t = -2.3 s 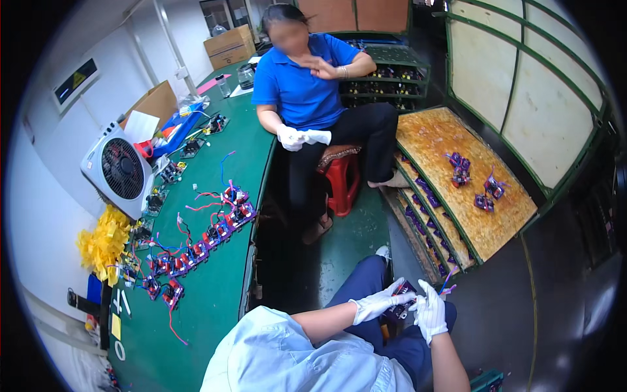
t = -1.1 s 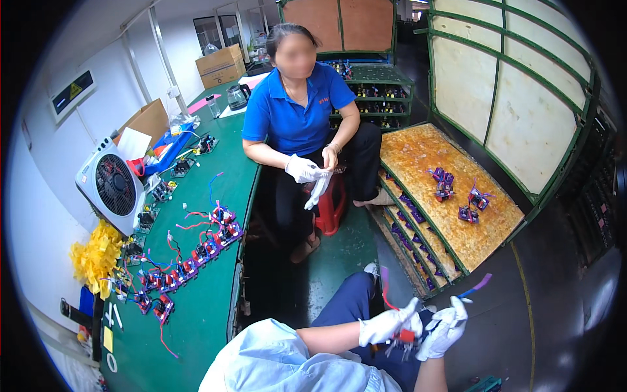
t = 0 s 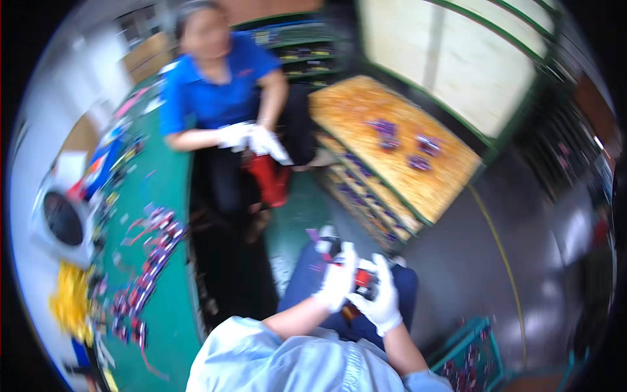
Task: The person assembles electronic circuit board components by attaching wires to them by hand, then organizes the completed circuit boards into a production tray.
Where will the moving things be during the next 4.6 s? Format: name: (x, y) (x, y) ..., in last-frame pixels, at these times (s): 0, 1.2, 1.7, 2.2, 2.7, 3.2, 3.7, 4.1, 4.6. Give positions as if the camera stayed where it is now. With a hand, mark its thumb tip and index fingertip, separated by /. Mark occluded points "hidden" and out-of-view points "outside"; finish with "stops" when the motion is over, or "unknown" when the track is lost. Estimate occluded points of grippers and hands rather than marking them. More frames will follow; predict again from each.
purple circuit board with wires: (362, 280) (381, 296) (379, 291) (370, 283) (374, 283) (374, 290) (366, 285) (366, 272) (361, 268)
left hand: (350, 250)/(363, 262) (374, 294)/(382, 241) (372, 319)/(373, 259) (353, 284)/(355, 268) (350, 264)/(357, 267) (352, 266)/(359, 270) (343, 252)/(351, 269) (344, 254)/(351, 243) (350, 256)/(351, 235)
right hand: (346, 298)/(375, 257) (402, 276)/(375, 266) (408, 287)/(391, 255) (389, 280)/(386, 257) (376, 282)/(394, 255) (376, 291)/(398, 259) (400, 274)/(397, 257) (378, 294)/(386, 263) (355, 307)/(381, 259)

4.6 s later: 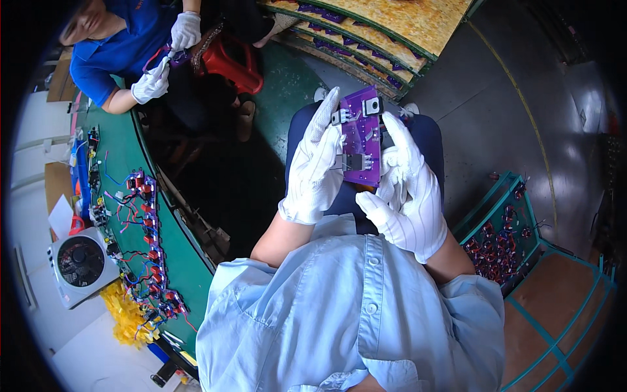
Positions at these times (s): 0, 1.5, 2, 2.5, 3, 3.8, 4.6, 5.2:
purple circuit board with wires: (359, 139) (372, 135) (374, 141) (378, 141) (374, 145) (340, 136) (348, 151) (359, 156)
small dark blade: hidden (431, 156) (438, 160) (442, 155) (438, 164) (380, 137) hidden hidden
left hand: (336, 126)/(335, 94) (352, 159)/(309, 96) (334, 149)/(326, 102) (329, 151)/(340, 116) (340, 141)/(351, 124) (335, 160)/(312, 128) (337, 165)/(330, 135) (355, 163)/(347, 136)
right hand: (362, 200)/(384, 120) (397, 158)/(403, 121) (409, 161)/(400, 125) (417, 162)/(400, 125) (406, 167)/(399, 129) (390, 164)/(381, 122) (403, 177)/(370, 147) (402, 173)/(377, 155)

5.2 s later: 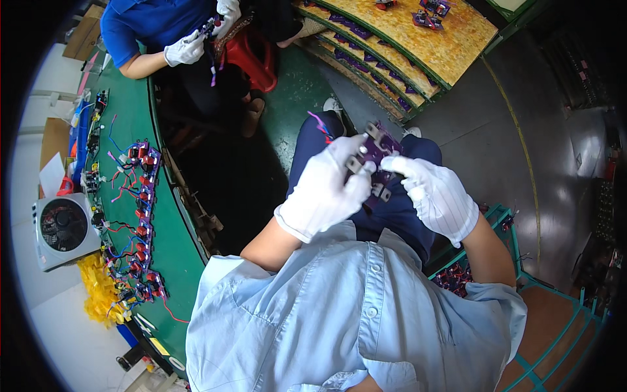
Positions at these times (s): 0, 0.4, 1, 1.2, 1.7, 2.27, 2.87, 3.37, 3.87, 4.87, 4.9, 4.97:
purple circuit board with wires: (372, 163) (366, 160) (345, 139) (349, 134) (391, 150) (424, 157) (500, 244) hidden hidden hidden hidden hidden
purple circuit board with wires: (426, 21) (426, 21) (426, 21) (426, 21) (426, 21) (426, 21) (426, 21) (426, 21) (423, 18) (406, 162) (405, 167) (406, 168)
left hand: (367, 169)/(363, 143) (350, 166)/(355, 144) (330, 147)/(332, 122) (340, 143)/(339, 119) (378, 153)/(380, 127) (397, 124)/(421, 129) (408, 154)/(404, 126) (396, 167)/(405, 144) (380, 158)/(374, 140) (348, 111)/(396, 114) (345, 111)/(393, 115) (341, 113)/(389, 115)
right hand: (410, 184)/(389, 164) (428, 171)/(407, 152) (440, 110)/(437, 97) (449, 90)/(451, 83) (424, 140)/(407, 132) (462, 157)/(459, 139) (510, 242)/(511, 239) (497, 205)/(493, 204) (426, 21)/(429, 15) (437, 117)/(426, 127) stops

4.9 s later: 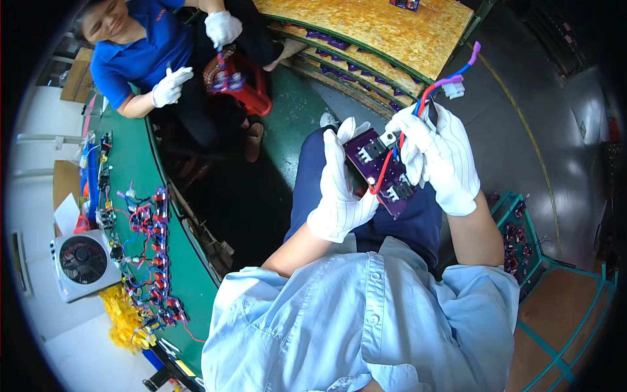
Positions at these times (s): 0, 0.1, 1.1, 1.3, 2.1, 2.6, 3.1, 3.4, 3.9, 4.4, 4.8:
purple circuit board with wires: (381, 173) (380, 174) (355, 160) (358, 164) (372, 153) (370, 155) (356, 150) (350, 164) (363, 176) (360, 155) (387, 197)
left hand: (318, 128)/(369, 121) (314, 131)/(364, 123) (337, 173)/(352, 149) (335, 167)/(381, 145) (374, 164)/(351, 108) (353, 141)/(363, 141) (341, 139)/(355, 136) (349, 152)/(366, 148) (369, 170)/(365, 152) (329, 132)/(372, 133) (360, 164)/(394, 181)
right hand: (403, 118)/(398, 129) (402, 120)/(396, 128) (361, 134)/(369, 122) (363, 137)/(368, 121) (381, 106)/(382, 118) (383, 129)/(389, 140) (365, 146)/(367, 147) (359, 166)/(361, 158) (358, 157)/(363, 146) (433, 132)/(420, 129) (422, 120)/(410, 120)

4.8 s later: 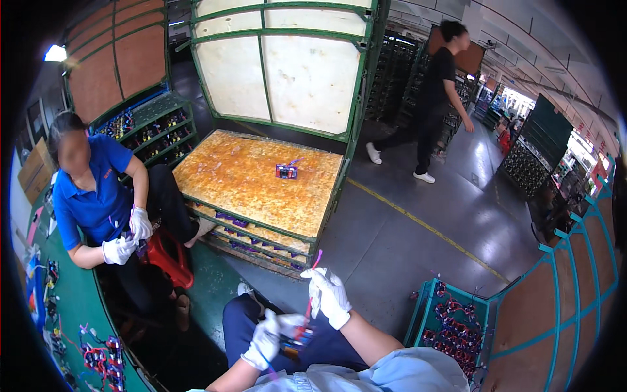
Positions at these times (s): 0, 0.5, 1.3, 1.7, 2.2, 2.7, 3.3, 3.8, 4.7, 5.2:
purple circuit board with wires: (297, 336) (317, 333) (284, 317) (289, 319) (289, 332) (292, 317) (303, 306) (293, 310) (261, 321) (264, 317)
left hand: (270, 318)/(301, 324) (310, 314)/(314, 314) (273, 306)/(260, 288) (220, 297)/(242, 306) (252, 302)/(252, 312) (260, 330)/(257, 320) (299, 341)/(271, 285) (300, 350)/(272, 289) (238, 308)/(260, 298) (245, 314)/(246, 305)
right hand: (309, 275)/(301, 278) (298, 278)/(295, 282) (282, 323)/(279, 286) (291, 315)/(282, 294) (303, 316)/(284, 310) (311, 300)/(283, 294) (323, 288)/(282, 272) (312, 291)/(289, 274) (268, 321)/(271, 288) (259, 326)/(267, 295)

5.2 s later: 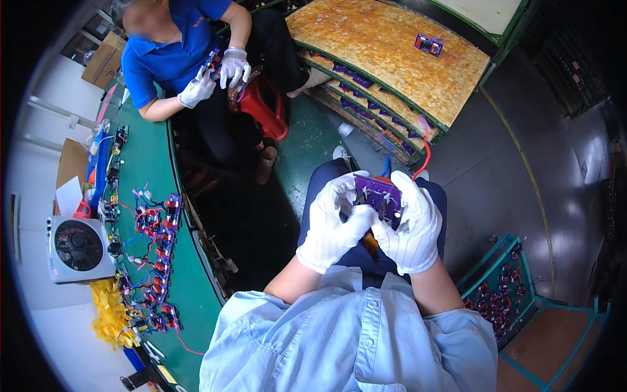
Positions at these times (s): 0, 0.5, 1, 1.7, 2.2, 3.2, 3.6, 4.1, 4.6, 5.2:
purple circuit board with wires: (377, 203) (382, 205) (389, 203) (379, 188) (381, 193) (387, 187) (378, 205) (418, 229) (487, 268) hidden
small dark blade: hidden hidden (443, 188) (438, 199) (435, 207) (431, 203) hidden hidden hidden hidden
left hand: (353, 192)/(355, 179) (350, 186)/(361, 186) (351, 175)/(361, 189) (367, 199)/(343, 144) (351, 188)/(356, 159) (314, 172)/(363, 162) (359, 196)/(360, 175) (406, 196)/(412, 185) (423, 201)/(425, 195) (425, 206)/(425, 202)
right hand: (367, 213)/(395, 177) (380, 213)/(410, 170) (414, 179)/(415, 156) (384, 222)/(392, 178) (410, 208)/(400, 179) (441, 203)/(404, 179) (406, 204)/(398, 177) (457, 217)/(451, 194) (495, 262)/(492, 261) (485, 278)/(492, 272)

